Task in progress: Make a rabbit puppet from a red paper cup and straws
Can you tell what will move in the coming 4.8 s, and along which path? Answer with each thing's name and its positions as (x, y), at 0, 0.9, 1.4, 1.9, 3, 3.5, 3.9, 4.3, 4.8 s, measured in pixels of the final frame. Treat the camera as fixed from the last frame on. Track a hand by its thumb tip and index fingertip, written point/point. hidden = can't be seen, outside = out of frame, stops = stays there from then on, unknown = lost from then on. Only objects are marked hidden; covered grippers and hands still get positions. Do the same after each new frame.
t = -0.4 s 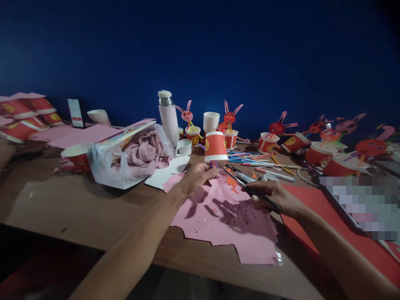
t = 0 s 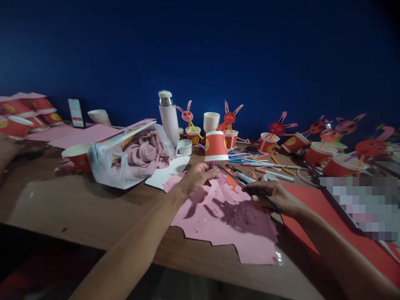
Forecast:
red paper cup rabbit puppet with straws: (216, 148) (214, 145) (226, 152) (231, 151) (228, 152) (231, 154) (226, 168) (225, 173) (224, 177)
black-handled scissors: (248, 189) (259, 178) (252, 172) (257, 170) (258, 170) (261, 169) (265, 175) (262, 179) (259, 180)
left hand: (222, 170)/(219, 174) (222, 168)/(221, 167) (237, 179)/(237, 179) (242, 186)/(246, 183) (243, 181)/(243, 184) (245, 187)/(244, 192) unknown
right hand: (250, 199)/(242, 193) (262, 192)/(253, 182) (242, 186)/(244, 173) (249, 186)/(251, 174) (249, 186)/(246, 172) (251, 183)/(252, 171) (261, 196)/(258, 176) (259, 196)/(255, 179) (257, 193)/(252, 177)

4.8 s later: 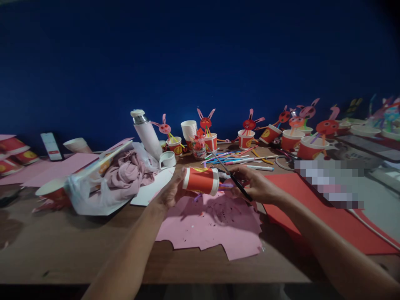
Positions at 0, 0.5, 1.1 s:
red paper cup rabbit puppet with straws: (201, 182) (194, 170) (165, 159)
left hand: (185, 166)/(198, 169) (187, 166)/(189, 163) (154, 159)/(157, 154)
right hand: (232, 191)/(227, 176) (231, 179)/(229, 166) (238, 189)/(232, 185)

